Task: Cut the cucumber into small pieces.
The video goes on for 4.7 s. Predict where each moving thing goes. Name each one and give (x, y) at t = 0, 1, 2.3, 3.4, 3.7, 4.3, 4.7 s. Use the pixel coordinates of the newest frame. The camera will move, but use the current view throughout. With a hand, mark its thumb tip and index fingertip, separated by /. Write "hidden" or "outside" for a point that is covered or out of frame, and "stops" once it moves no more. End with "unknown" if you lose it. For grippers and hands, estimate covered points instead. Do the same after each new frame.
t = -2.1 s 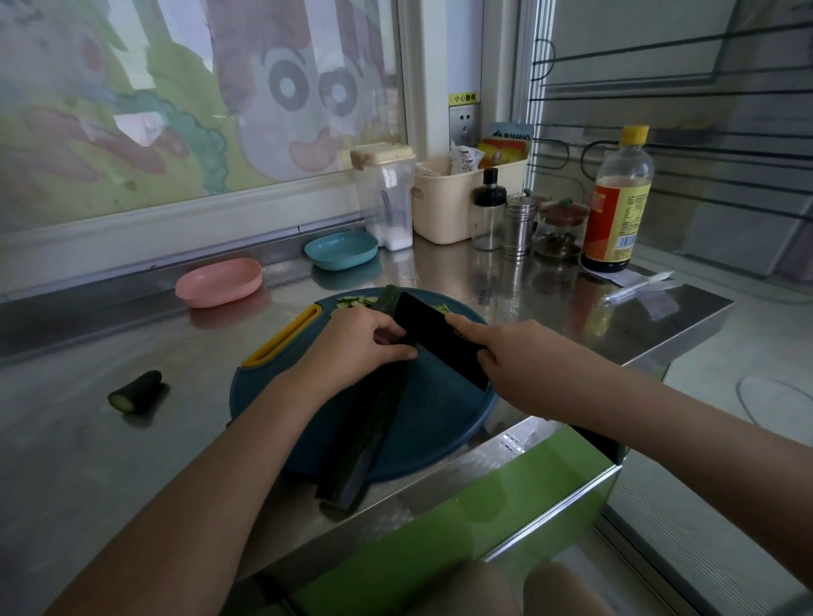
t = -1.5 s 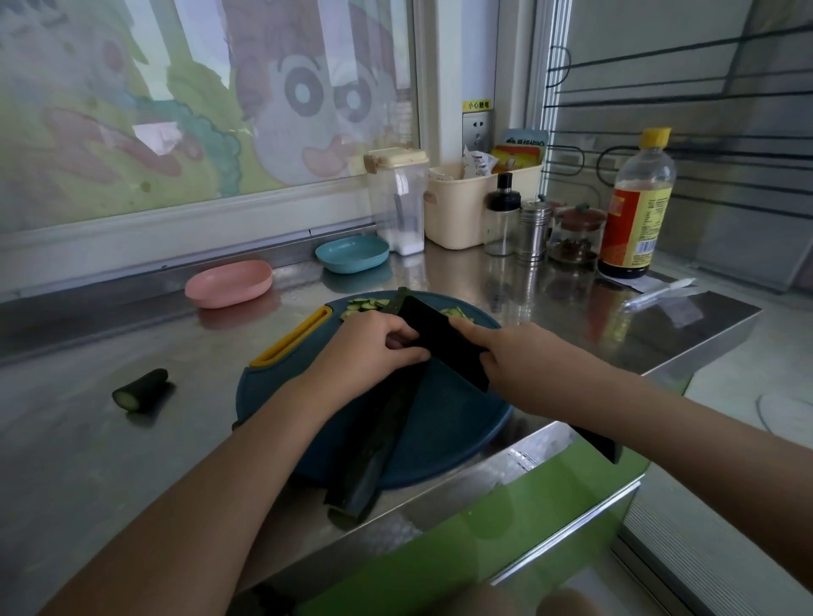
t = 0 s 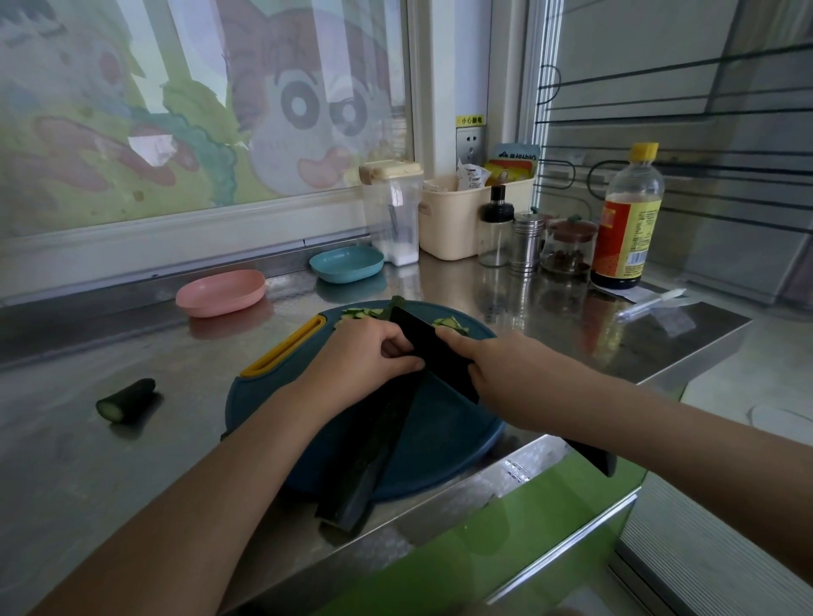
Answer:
right hand: (470, 361)/(427, 313) (487, 347)/(442, 308) (483, 352)/(440, 311) (486, 357)/(445, 314) (486, 351)/(443, 312) (485, 358)/(439, 315) (474, 368)/(432, 320)

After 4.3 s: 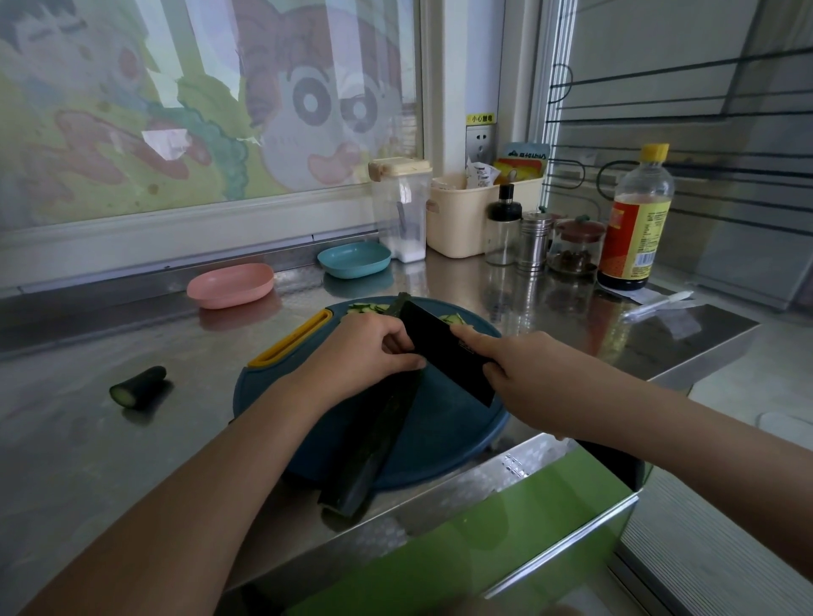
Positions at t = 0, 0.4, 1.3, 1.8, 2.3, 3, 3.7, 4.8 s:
black kitchen knife: (452, 353) (443, 357) (451, 354) (440, 360) (445, 357) (444, 359) (444, 360) (433, 362)
left hand: (427, 363)/(416, 354) (427, 366)/(419, 354) (427, 370)/(421, 354) (426, 369)/(421, 358) (421, 379)/(419, 355) (421, 380)/(420, 356) (422, 379)/(418, 356) (417, 385)/(419, 363)
right hand: (488, 354)/(443, 311) (477, 364)/(436, 316) (492, 357)/(446, 309) (474, 369)/(430, 319) (483, 362)/(439, 315) (477, 372)/(436, 316) (480, 367)/(437, 318) (465, 374)/(427, 321)

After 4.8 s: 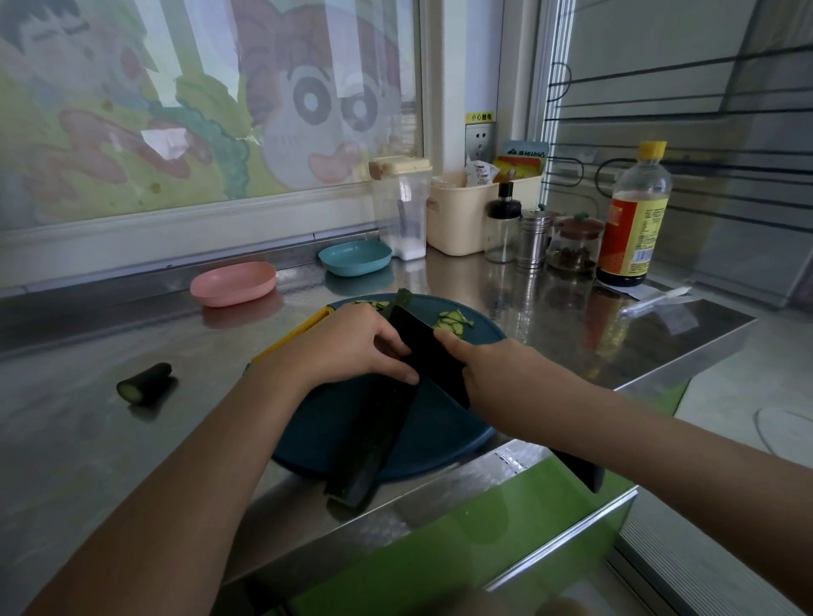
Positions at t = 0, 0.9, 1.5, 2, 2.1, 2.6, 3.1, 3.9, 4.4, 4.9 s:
black kitchen knife: (434, 357) (453, 362) (458, 365) (446, 368) (451, 365) (454, 364) (453, 367) (451, 359) (443, 367) (452, 361)
right hand: (466, 369)/(428, 317) (491, 367)/(443, 316) (499, 369)/(447, 315) (481, 381)/(437, 326) (490, 378)/(445, 322) (494, 362)/(448, 319) (491, 368)/(447, 321) (487, 356)/(444, 315) (485, 376)/(432, 320) (487, 362)/(446, 320)

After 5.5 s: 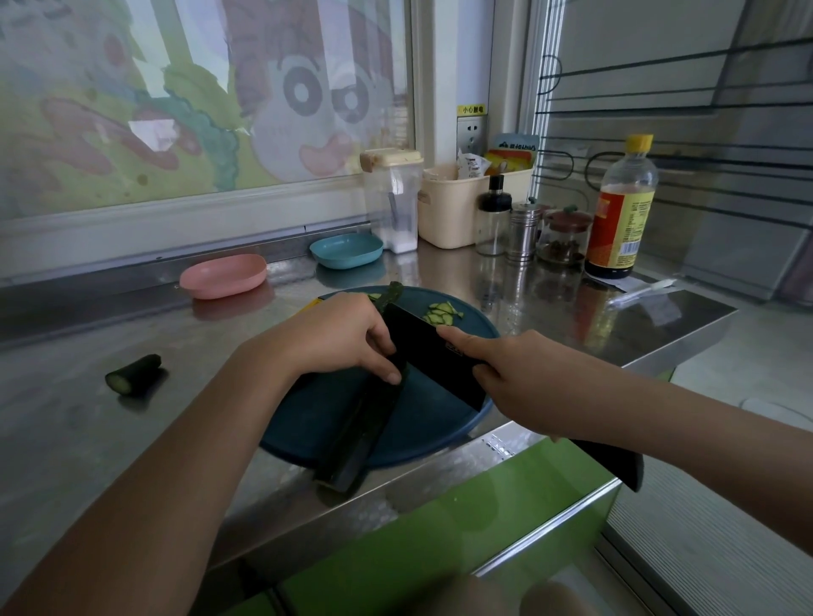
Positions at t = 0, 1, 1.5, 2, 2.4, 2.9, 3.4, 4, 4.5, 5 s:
right hand: (474, 355)/(431, 315) (483, 347)/(439, 310) (478, 353)/(431, 315) (457, 357)/(414, 322) (464, 351)/(421, 314) (462, 352)/(416, 316) (462, 360)/(418, 324) (478, 352)/(428, 317) (471, 355)/(422, 320) (472, 358)/(424, 323)

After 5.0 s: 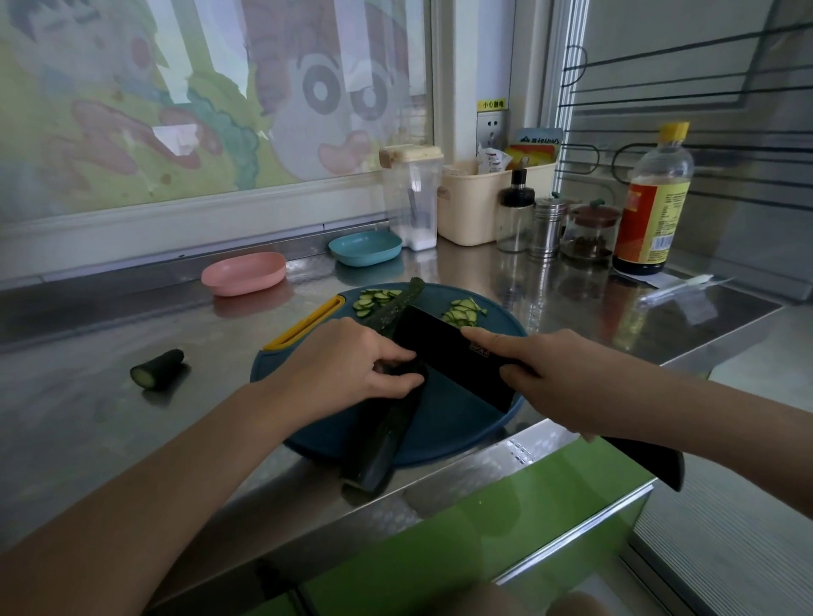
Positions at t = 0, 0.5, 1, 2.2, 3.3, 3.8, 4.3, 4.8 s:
black kitchen knife: (461, 359) (460, 356) (448, 365) (461, 358) (462, 362) (457, 363) (447, 369) (455, 366)
right hand: (501, 354)/(450, 318) (502, 351)/(449, 314) (482, 359)/(434, 322) (507, 351)/(453, 312) (504, 355)/(454, 317) (501, 359)/(449, 317) (483, 362)/(432, 324) (497, 361)/(446, 324)

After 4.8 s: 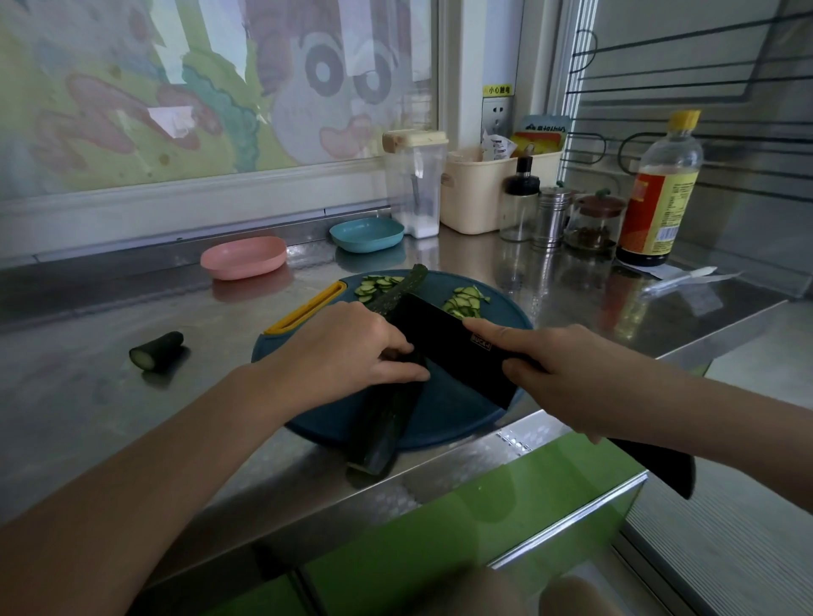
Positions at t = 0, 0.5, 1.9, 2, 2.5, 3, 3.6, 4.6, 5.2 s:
black kitchen knife: (460, 352) (458, 349) (461, 351) (461, 351) (450, 360) (459, 347) (450, 351) (441, 347) (440, 348)
left hand: (435, 367)/(428, 338) (435, 367)/(426, 342) (429, 382)/(426, 345) (427, 383)/(425, 347) (428, 385)/(421, 359) (433, 383)/(424, 358) (429, 384)/(428, 353) (426, 386)/(402, 363) (426, 383)/(404, 365)
right hand: (502, 347)/(451, 309) (501, 347)/(450, 306) (505, 348)/(453, 307) (505, 347)/(450, 306) (490, 351)/(438, 313) (507, 344)/(451, 303) (489, 346)/(436, 305) (484, 341)/(428, 300) (480, 341)/(425, 302)

